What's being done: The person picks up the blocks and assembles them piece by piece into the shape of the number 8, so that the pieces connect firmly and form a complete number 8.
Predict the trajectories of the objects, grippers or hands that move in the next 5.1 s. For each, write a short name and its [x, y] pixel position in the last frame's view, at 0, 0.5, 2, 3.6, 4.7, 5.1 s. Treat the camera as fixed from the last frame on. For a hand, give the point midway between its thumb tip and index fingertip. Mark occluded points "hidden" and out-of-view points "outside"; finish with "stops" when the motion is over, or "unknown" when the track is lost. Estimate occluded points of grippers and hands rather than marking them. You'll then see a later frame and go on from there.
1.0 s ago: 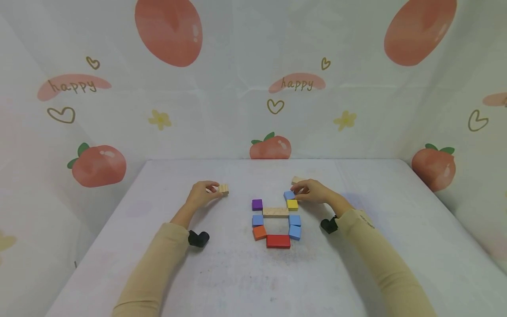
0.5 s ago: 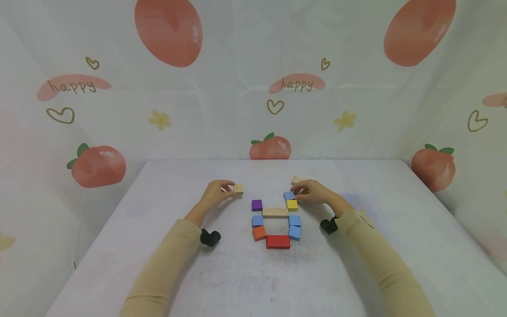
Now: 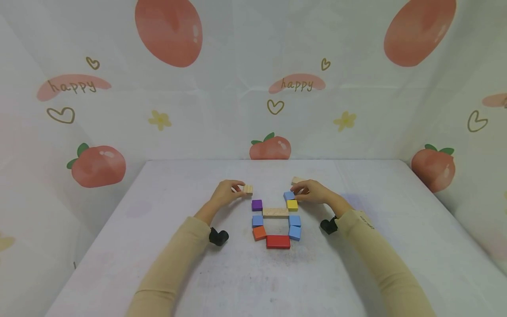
small natural wood cube: [249, 189] [253, 190] [259, 195] stops
left hand: [243, 190] [248, 191] [254, 194] [251, 203] stops

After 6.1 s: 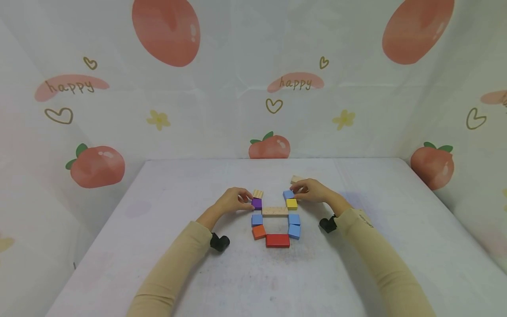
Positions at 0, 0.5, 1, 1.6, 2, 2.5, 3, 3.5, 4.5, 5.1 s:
left hand: [251, 205] [247, 194] [250, 193] stops
right hand: [291, 195] [290, 195] [290, 195] [291, 195] [291, 195] [291, 195] [290, 195] [292, 192] [306, 184] [304, 183]

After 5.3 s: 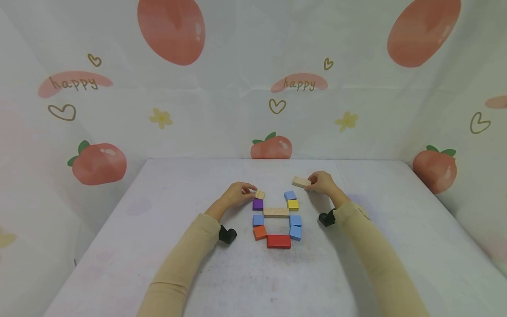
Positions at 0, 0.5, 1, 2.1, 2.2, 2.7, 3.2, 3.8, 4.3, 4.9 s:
rectangular natural wood block: [302, 182] [296, 180] [289, 179] [276, 184] [276, 185] [274, 188] stops
right hand: [306, 185] [300, 182] [293, 181] [280, 186] stops

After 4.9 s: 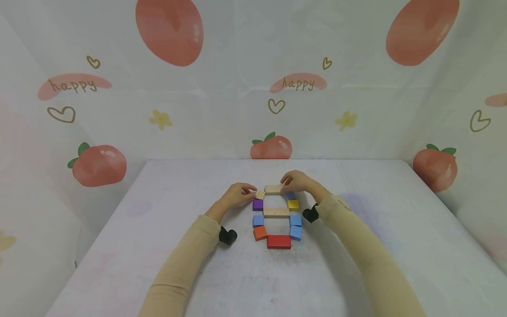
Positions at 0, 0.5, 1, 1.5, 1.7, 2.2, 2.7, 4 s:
right hand: [279, 188] [277, 190] [278, 190] [278, 190] [278, 190] [283, 187] [289, 194] unknown

